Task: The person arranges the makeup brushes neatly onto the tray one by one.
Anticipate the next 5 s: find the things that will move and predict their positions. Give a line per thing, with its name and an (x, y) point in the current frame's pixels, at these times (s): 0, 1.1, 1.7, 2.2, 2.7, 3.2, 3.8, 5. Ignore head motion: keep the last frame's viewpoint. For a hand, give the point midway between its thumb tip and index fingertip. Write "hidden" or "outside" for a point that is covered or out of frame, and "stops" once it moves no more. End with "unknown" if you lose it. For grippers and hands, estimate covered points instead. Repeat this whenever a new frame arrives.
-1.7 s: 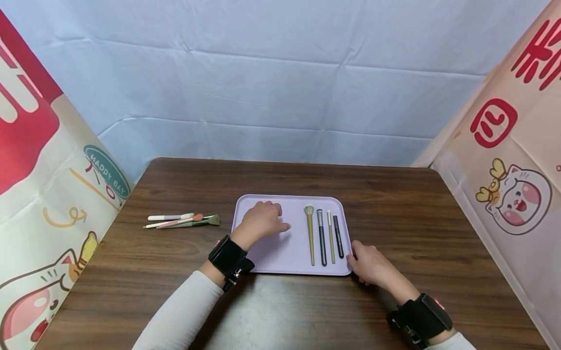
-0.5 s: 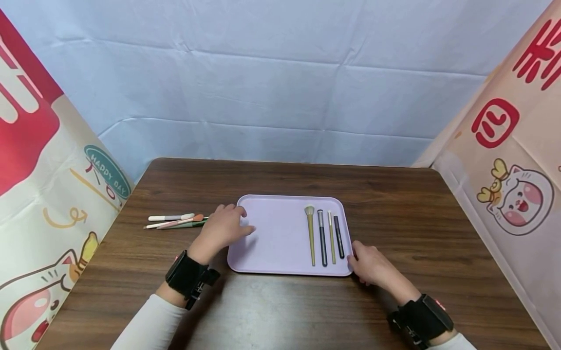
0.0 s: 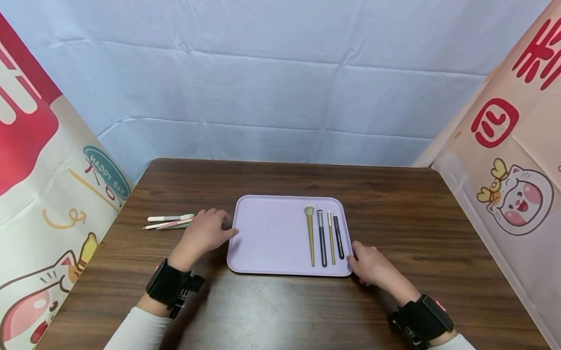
green makeup brush: (180, 227) (180, 227) (196, 224) (194, 227) (195, 230) (195, 229) (199, 228) (217, 224)
left hand: (239, 227) (211, 226) (204, 229) (197, 228) (198, 233) (197, 234) (203, 233) (223, 226)

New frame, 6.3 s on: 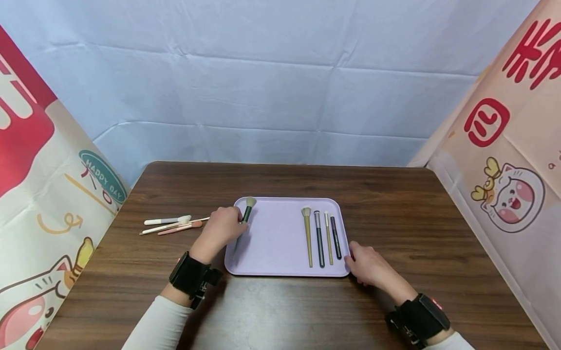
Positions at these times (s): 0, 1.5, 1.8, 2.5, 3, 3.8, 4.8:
green makeup brush: (244, 223) (276, 233) (281, 234) (288, 235) (291, 235) stops
left hand: (248, 226) (281, 231) (286, 232) (294, 235) (297, 235) stops

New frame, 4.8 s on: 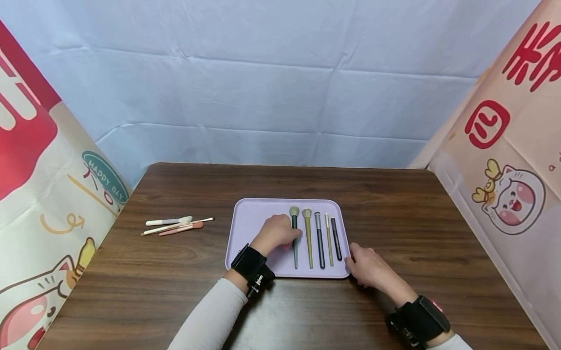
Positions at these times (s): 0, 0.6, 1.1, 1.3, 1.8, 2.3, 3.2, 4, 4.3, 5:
left hand: (301, 238) (291, 227) (278, 222) (273, 221) (253, 220) (234, 222) (209, 231) (198, 231) (195, 231) (201, 232)

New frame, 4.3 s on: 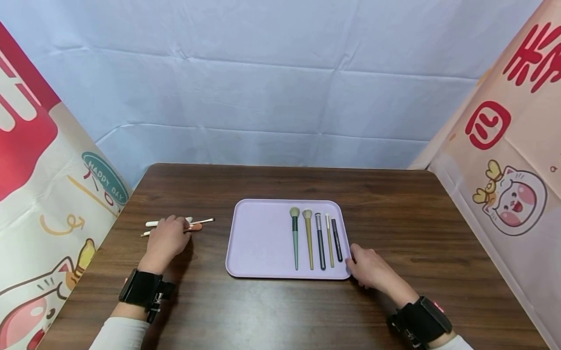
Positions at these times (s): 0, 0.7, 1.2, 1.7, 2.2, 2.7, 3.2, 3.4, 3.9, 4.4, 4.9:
small pink makeup brush: (190, 228) (191, 233) (196, 231) (204, 232) (215, 231) (225, 229) (236, 227) (240, 227) (250, 227) (258, 229) (265, 230)
left hand: (195, 232) (201, 233) (205, 231) (217, 228) (227, 226) (233, 225) (243, 222) (246, 224) (256, 226) (264, 226) (270, 227)

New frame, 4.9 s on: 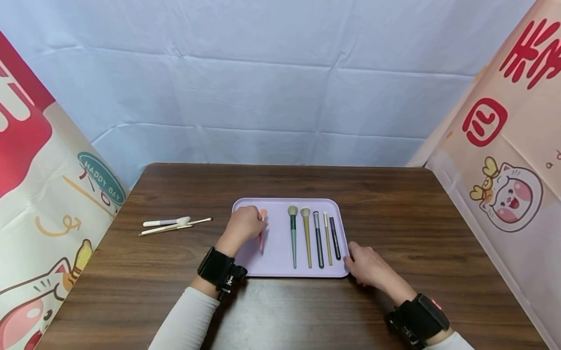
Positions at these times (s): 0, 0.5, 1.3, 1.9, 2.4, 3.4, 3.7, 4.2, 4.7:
small pink makeup brush: (262, 229) (271, 232) (280, 234) stops
left hand: (268, 226) (277, 228) (286, 231) (288, 232) (288, 233) (283, 221) (277, 220) (259, 217) (242, 217)

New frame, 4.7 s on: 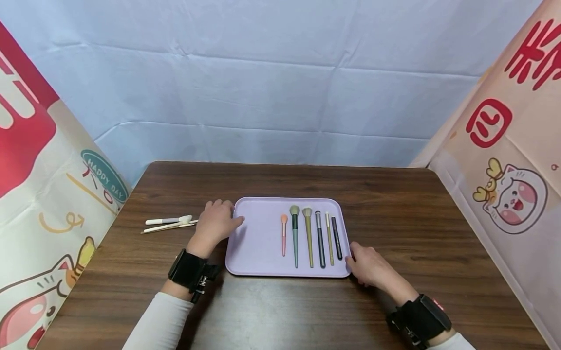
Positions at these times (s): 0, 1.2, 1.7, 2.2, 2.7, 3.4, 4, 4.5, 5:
thin cream makeup brush: (167, 228) (167, 228) (167, 229) (166, 230) (166, 233) (172, 239) (176, 238) (190, 234) (197, 235)
left hand: (244, 216) (202, 227) (194, 231) (190, 231) (186, 230) (191, 234) (191, 235) (201, 228) (207, 229)

